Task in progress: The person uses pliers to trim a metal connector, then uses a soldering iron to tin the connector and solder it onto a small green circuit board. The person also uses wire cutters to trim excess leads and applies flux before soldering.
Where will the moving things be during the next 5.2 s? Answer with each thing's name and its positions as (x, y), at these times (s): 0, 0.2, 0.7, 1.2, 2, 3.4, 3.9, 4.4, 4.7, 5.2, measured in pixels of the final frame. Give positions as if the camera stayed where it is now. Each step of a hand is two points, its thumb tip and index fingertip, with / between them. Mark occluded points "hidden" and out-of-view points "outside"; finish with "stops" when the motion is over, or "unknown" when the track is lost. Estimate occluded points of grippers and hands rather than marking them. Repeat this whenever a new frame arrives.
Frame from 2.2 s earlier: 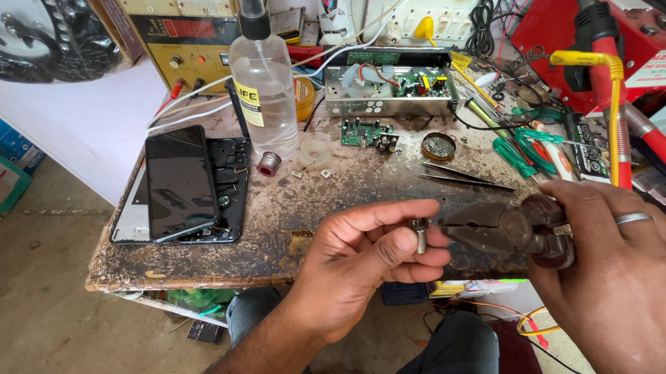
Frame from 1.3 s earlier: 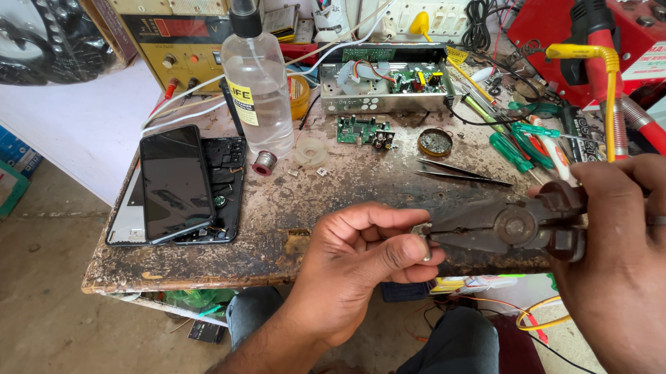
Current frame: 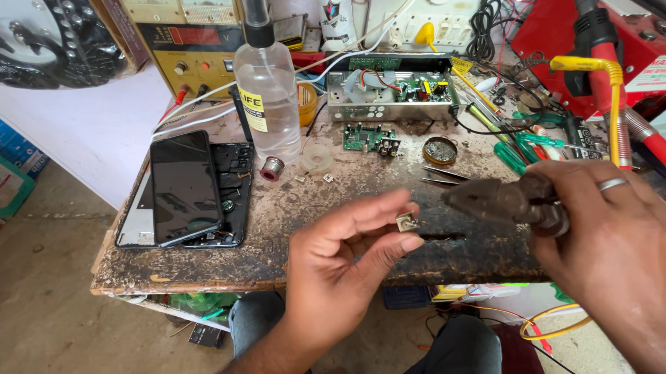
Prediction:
brown combination pliers: (517, 202) (515, 218) (518, 230) (506, 233) (563, 240) (538, 317) (531, 318) (543, 310) (539, 309) (541, 202)
small metal connector: (406, 222) (413, 236) (425, 242) (423, 239) (454, 259) (453, 263) (450, 267) (449, 265) (450, 265) (421, 218)
left hand: (404, 245)/(400, 200) (406, 240)/(414, 217) (414, 248)/(423, 225) (413, 246)/(422, 218) (442, 258)/(453, 242) (427, 261)/(447, 254) (432, 266)/(440, 253) (428, 265)/(440, 251) (426, 263)/(442, 254) (409, 226)/(417, 211)
right hand: (546, 219)/(540, 168) (550, 224)/(544, 169) (541, 231)/(551, 185) (524, 236)/(539, 200) (471, 271)/(487, 250) (456, 278)/(470, 264) (457, 274)/(473, 258) (460, 277)/(473, 259) (459, 273)/(471, 258) (501, 226)/(520, 195)

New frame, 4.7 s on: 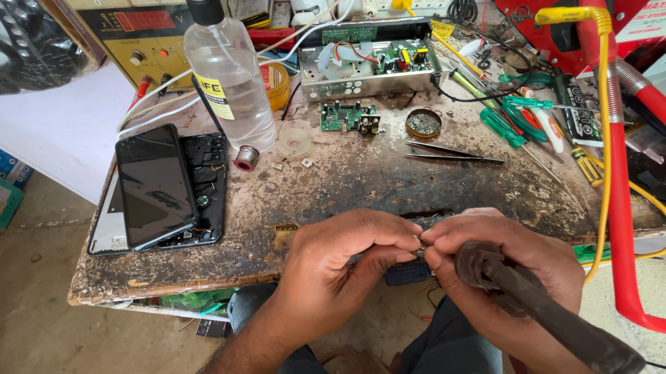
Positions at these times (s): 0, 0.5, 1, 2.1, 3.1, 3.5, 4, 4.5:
brown combination pliers: (520, 288) (523, 170) (513, 125) (639, 136) hidden hidden hidden hidden
small metal connector: (421, 249) (391, 201) (355, 71) (369, 99) (361, 106) (351, 95) (348, 87) (351, 110)
yellow soldering iron: (554, 17) (554, 17) (554, 17) (554, 17) (623, 53) (573, 139) (555, 164) (518, 140)
left hand: (396, 249)/(410, 240) (379, 210)/(385, 193) (356, 81)/(354, 62) (365, 108)/(366, 96) (353, 110)/(370, 95) (345, 91)/(364, 83) (340, 85)/(360, 74) (347, 115)/(358, 102)
right hand: (432, 257)/(443, 240) (482, 200)/(501, 164) (508, 157)/(526, 115) outside (641, 57)/(609, 65) (580, 133)/(561, 134) (564, 143)/(550, 144) (513, 115)/(513, 120)

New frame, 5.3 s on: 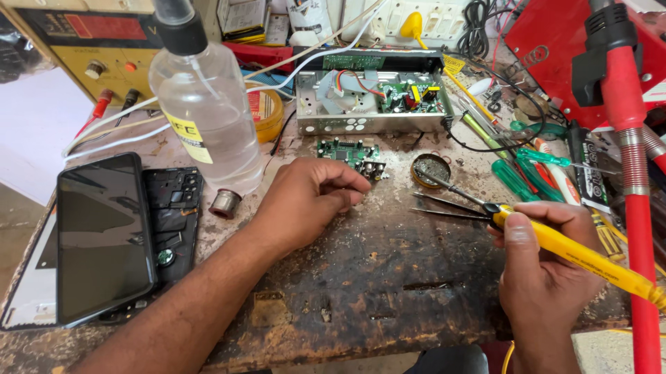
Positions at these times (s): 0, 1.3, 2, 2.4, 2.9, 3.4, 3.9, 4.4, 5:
yellow soldering iron: (526, 226) (459, 294) (456, 299) (444, 304) (451, 309) (456, 310) (457, 308) (454, 310) (478, 347)
left hand: (354, 199)/(361, 189) (345, 199)/(349, 177) (346, 197)/(344, 184) (346, 200)/(340, 188) (343, 202)/(338, 193) (345, 202)/(340, 196) (346, 203)/(341, 198) (350, 202)/(344, 197) (352, 206)/(349, 188)
right hand: (518, 217)/(527, 218) (458, 295)/(474, 279) (454, 301)/(468, 283) (435, 309)/(453, 291) (445, 316)/(468, 296) (448, 314)/(471, 293) (450, 311)/(469, 294) (446, 310)/(464, 294) (467, 345)/(482, 318)

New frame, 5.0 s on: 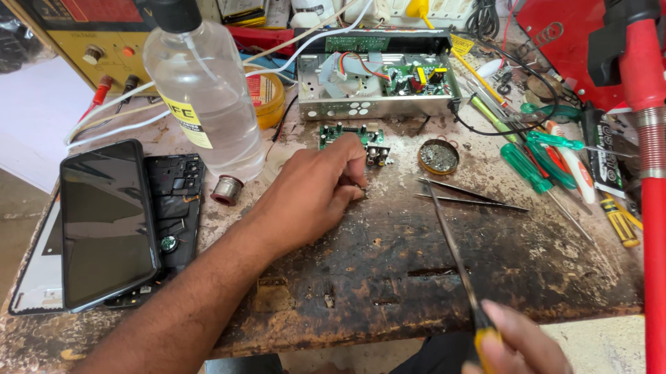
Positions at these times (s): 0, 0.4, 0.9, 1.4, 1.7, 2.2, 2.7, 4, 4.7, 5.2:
small metal connector: (361, 192) (363, 192) (355, 195) (352, 196) (353, 196) (351, 196) (347, 190) (350, 202) stops
yellow soldering iron: (484, 332) (481, 349) (515, 294) (536, 275) (515, 248) (507, 243) (501, 259) (506, 184) (460, 165) (442, 153)
left hand: (354, 189)/(350, 170) (357, 193)/(358, 172) (347, 195)/(351, 172) (346, 197)/(353, 172) (346, 198)/(354, 174) (344, 196)/(348, 174) (348, 195)/(355, 174) (347, 193)/(352, 171) (344, 195)/(347, 171) (341, 194)/(343, 174)
right hand: (473, 330)/(488, 304) (482, 355)/(497, 325) (548, 297)/(537, 284) (542, 284)/(548, 276) (535, 239)/(524, 245) (527, 231)/(517, 237) (513, 259)/(515, 261) (521, 155)/(523, 161) (453, 143)/(469, 158) (427, 133)/(444, 147)

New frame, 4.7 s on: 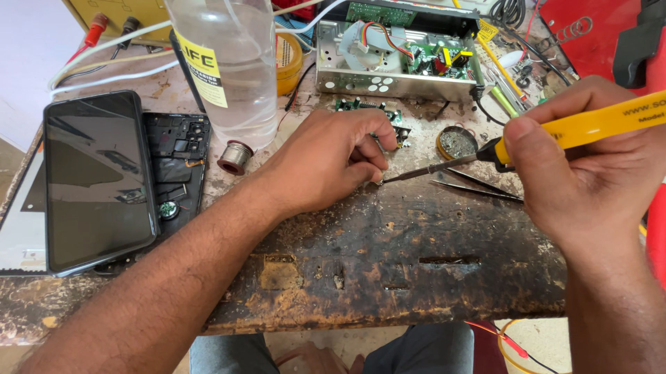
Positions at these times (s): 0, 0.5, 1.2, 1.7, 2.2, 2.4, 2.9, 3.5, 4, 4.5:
yellow soldering iron: (520, 146) (507, 131) (505, 124) (489, 127) (501, 127) (497, 125) (487, 126) (489, 125) (478, 121) (488, 125)
left hand: (375, 171)/(383, 144) (372, 170)/(379, 147) (373, 172)/(378, 149) (370, 173)/(376, 153) (370, 173)/(376, 156) stops
right hand: (518, 120)/(530, 140) (495, 106)/(511, 124) (493, 99)/(509, 119) (482, 98)/(496, 108) (492, 96)/(506, 116) (492, 100)/(505, 117) (478, 96)/(494, 114) (485, 99)/(499, 117) (474, 93)/(487, 107) (484, 94)/(500, 114)

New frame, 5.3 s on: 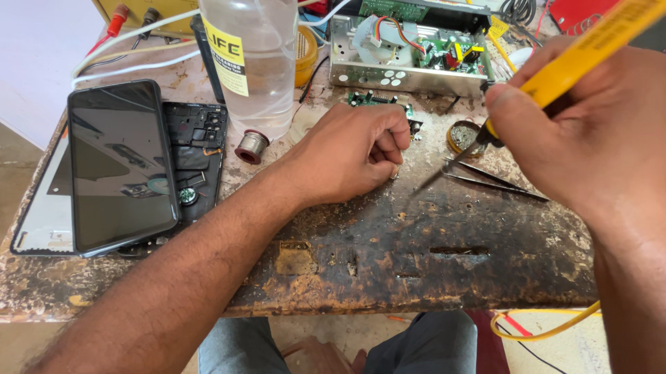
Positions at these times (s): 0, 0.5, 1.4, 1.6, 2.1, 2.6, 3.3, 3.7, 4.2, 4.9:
small metal connector: (395, 172) (394, 171) (407, 166) (422, 158) (455, 113) (452, 107) (503, 176) (505, 181) (521, 171) (548, 161)
yellow soldering iron: (515, 109) (512, 104) outside outside outside (663, 33) stops
small green circuit board: (385, 105) (385, 105) (385, 105) (385, 105) (385, 105) (385, 105) (385, 105) (402, 122) (441, 93) (461, 118)
left hand: (390, 162)/(395, 146) (388, 163)/(394, 146) (399, 163)/(411, 149) (417, 155)/(427, 142) (432, 109)/(450, 105) (439, 100)/(447, 95) (429, 133)/(430, 66) (442, 142)/(451, 95) (504, 69)/(513, 41) (526, 93)/(507, 34)
right hand: (496, 91)/(509, 109) (505, 80)/(516, 93) outside outside outside (483, 159)/(494, 103) (488, 186)/(505, 160) (494, 197)/(510, 165) (518, 191)/(539, 165) (551, 179)/(559, 156)

